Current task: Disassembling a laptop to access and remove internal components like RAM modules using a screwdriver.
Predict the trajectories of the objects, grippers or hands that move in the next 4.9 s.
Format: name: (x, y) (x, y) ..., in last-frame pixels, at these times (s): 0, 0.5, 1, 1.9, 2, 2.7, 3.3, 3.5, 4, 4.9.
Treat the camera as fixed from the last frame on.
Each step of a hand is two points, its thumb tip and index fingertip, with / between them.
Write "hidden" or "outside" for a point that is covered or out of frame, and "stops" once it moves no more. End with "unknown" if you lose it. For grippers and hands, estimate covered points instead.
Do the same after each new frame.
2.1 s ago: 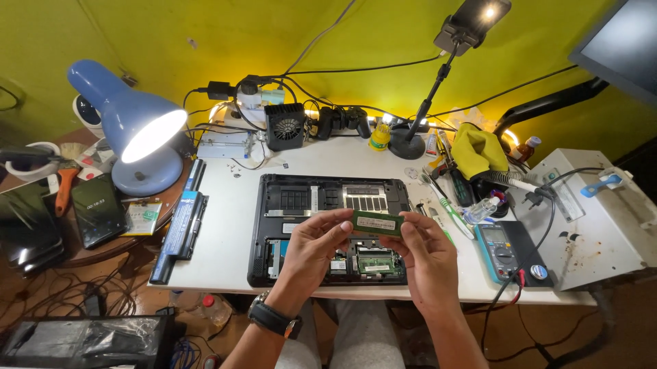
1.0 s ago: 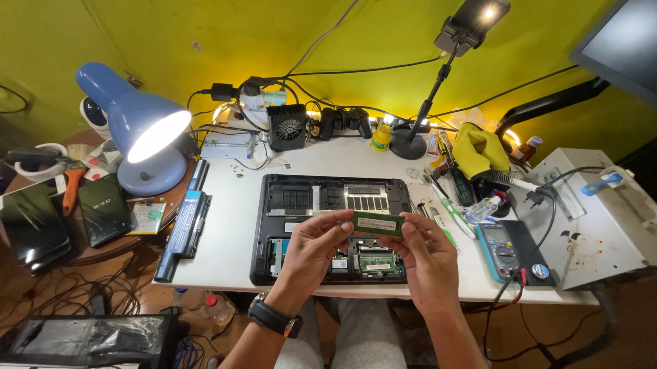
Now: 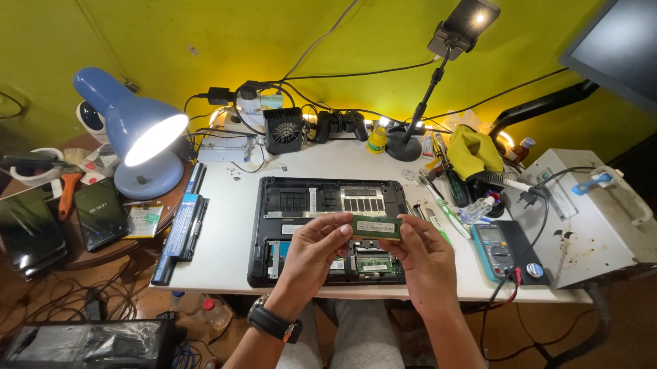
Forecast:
green RAM module: (376, 228) (374, 228) (357, 235) (229, 191) (225, 191) (220, 204) stops
left hand: (348, 230)/(352, 219) (347, 233)/(350, 216) (348, 239)/(343, 233) (236, 233)/(234, 220) (239, 238)/(236, 219) (248, 236)/(228, 216) (240, 235)/(231, 222) (235, 233)/(234, 215) (362, 269)/(360, 261) (353, 265)/(356, 243)
right hand: (407, 229)/(400, 218) (404, 232)/(397, 219) (370, 238)/(373, 226) (240, 179)/(233, 175) (237, 181)/(231, 173) (227, 195)/(223, 187) (348, 205)/(347, 191) (388, 230)/(384, 223) (393, 266)/(388, 255) (395, 265)/(392, 249)

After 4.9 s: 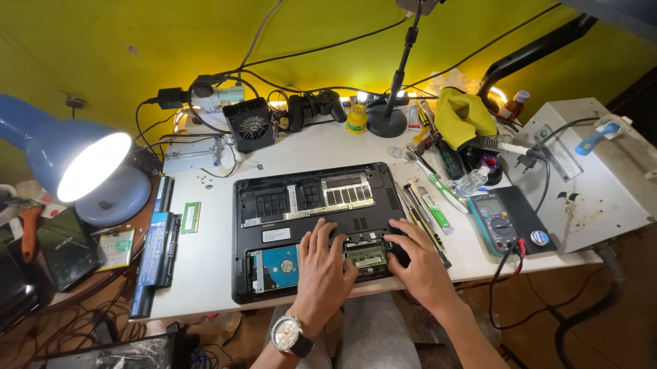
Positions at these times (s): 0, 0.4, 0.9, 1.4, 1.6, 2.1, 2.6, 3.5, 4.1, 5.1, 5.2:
green RAM module: (366, 256) (367, 258) (367, 259) (367, 256) (367, 257) (369, 256) (372, 263) (334, 216) (311, 210) (264, 213) (247, 219)
left hand: (345, 261)/(344, 237) (346, 266)/(355, 260) (353, 267)/(352, 268) (353, 264)/(356, 265) (356, 265)/(353, 270) (355, 266)/(357, 266) (362, 269)/(357, 268) (303, 226)/(315, 214) (281, 221)/(291, 209) (246, 224)/(250, 218) (234, 231)/(235, 226)
right hand: (389, 255)/(384, 238) (387, 262)/(379, 252) (384, 265)/(379, 257) (383, 268)/(378, 263) (382, 267)/(381, 267) (380, 264)/(376, 250) (381, 281)/(382, 277) (366, 211)/(360, 202) (344, 205)/(337, 195) (295, 212)/(293, 190) (273, 216)/(271, 194)

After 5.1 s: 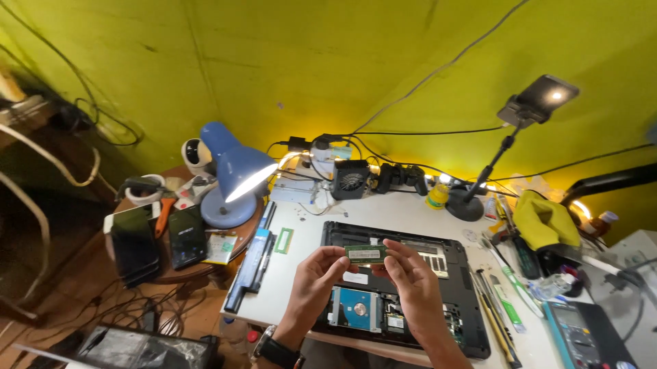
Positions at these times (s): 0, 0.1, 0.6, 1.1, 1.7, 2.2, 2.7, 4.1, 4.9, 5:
green RAM module: (364, 254) (348, 255) (292, 253) (300, 246) stops
left hand: (347, 259)/(348, 255) (333, 263)/(332, 258) (294, 277)/(298, 269) (295, 282)/(303, 264) (302, 274)/(301, 260) (303, 275)/(302, 261) (302, 273)/(302, 262) (306, 273)/(310, 261) (421, 326)/(420, 320) (419, 327)/(421, 318)
right hand: (389, 261)/(386, 242) (368, 259)/(366, 241) (302, 241)/(298, 239) (313, 228)/(305, 229) (319, 229)/(305, 230) (301, 236)/(301, 232) (299, 237)/(300, 231) (462, 285)/(459, 277) (460, 318)/(449, 311) (452, 324)/(443, 311)

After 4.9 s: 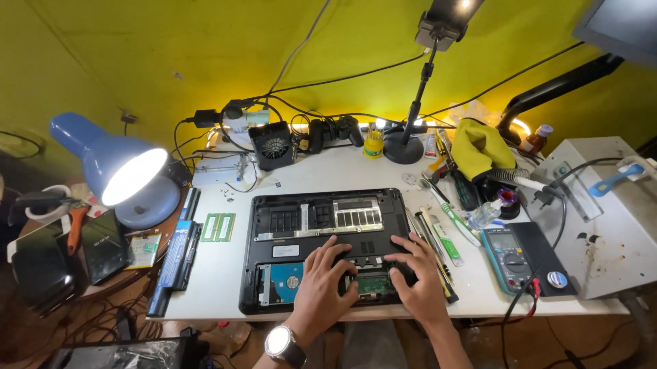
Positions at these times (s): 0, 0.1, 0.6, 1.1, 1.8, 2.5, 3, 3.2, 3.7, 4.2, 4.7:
left hand: (356, 282)/(354, 276) (354, 283)/(354, 275) (347, 272)/(355, 262) (332, 276)/(348, 262) (282, 258)/(298, 233) (256, 239)/(258, 225) (232, 244)/(231, 232) (233, 244)/(232, 232) (245, 248)/(243, 233) (258, 260)/(252, 239) (259, 262)/(255, 239)
right hand: (392, 266)/(383, 260) (386, 274)/(378, 262) (396, 273)/(386, 256) (392, 273)/(389, 268) (395, 270)/(389, 268) (396, 265)/(390, 267) (432, 239)/(425, 234) (429, 240)/(422, 233) (393, 247)/(389, 239) (348, 270)/(344, 258) (440, 257)/(439, 245)

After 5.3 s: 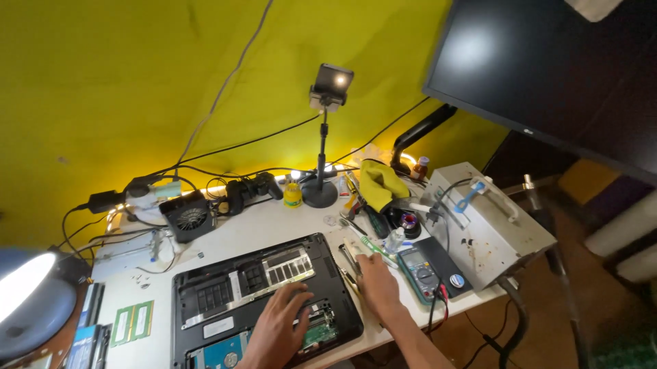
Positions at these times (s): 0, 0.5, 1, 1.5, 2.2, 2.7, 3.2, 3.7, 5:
black laptop access cover with foil lining: (246, 284) (246, 284) (246, 284) (246, 284) (257, 281) (263, 241) (260, 234) stops
silver precision screwdriver: (349, 258) (362, 253) (310, 272) (326, 281) (336, 255) (317, 220) (311, 218) (313, 220) (350, 276)
left hand: (310, 310)/(313, 296) (338, 286)/(344, 276) (150, 340)/(157, 320) (221, 310)/(199, 279) (187, 286)/(188, 283) (195, 241)/(201, 240) (208, 240)/(207, 236) (207, 245)/(202, 239) (297, 366)/(282, 320)
right hand: (362, 278)/(358, 263) (361, 261)/(359, 258) (316, 274)/(342, 240) (321, 261)/(321, 252) (327, 251)/(329, 244) (311, 222)/(316, 222) (304, 219)/(310, 210) (306, 221)/(312, 212) (354, 279)/(363, 243)

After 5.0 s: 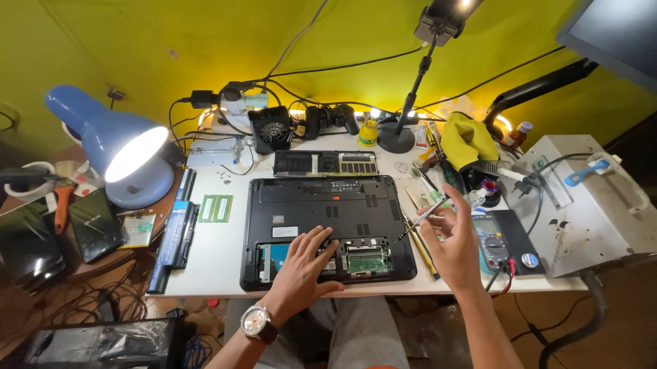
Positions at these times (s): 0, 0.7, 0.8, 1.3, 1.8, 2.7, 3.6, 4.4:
silver precision screwdriver: (424, 216) (419, 204) (414, 202) (387, 205) (386, 208) (381, 212) (253, 221) (251, 222)
left hand: (345, 286)/(339, 242) (290, 212)/(267, 193) (279, 211)/(250, 195) (255, 219)/(250, 201) (241, 231)/(245, 203) (254, 232)/(256, 213) (254, 231)/(255, 220) (253, 229)/(254, 218)
right hand: (424, 223)/(445, 189) (421, 209)/(445, 175) (417, 207)/(443, 173) (392, 203)/(416, 182) (390, 206)/(413, 187) (383, 213)/(410, 184) (259, 233)/(253, 201) (251, 234)/(245, 210)

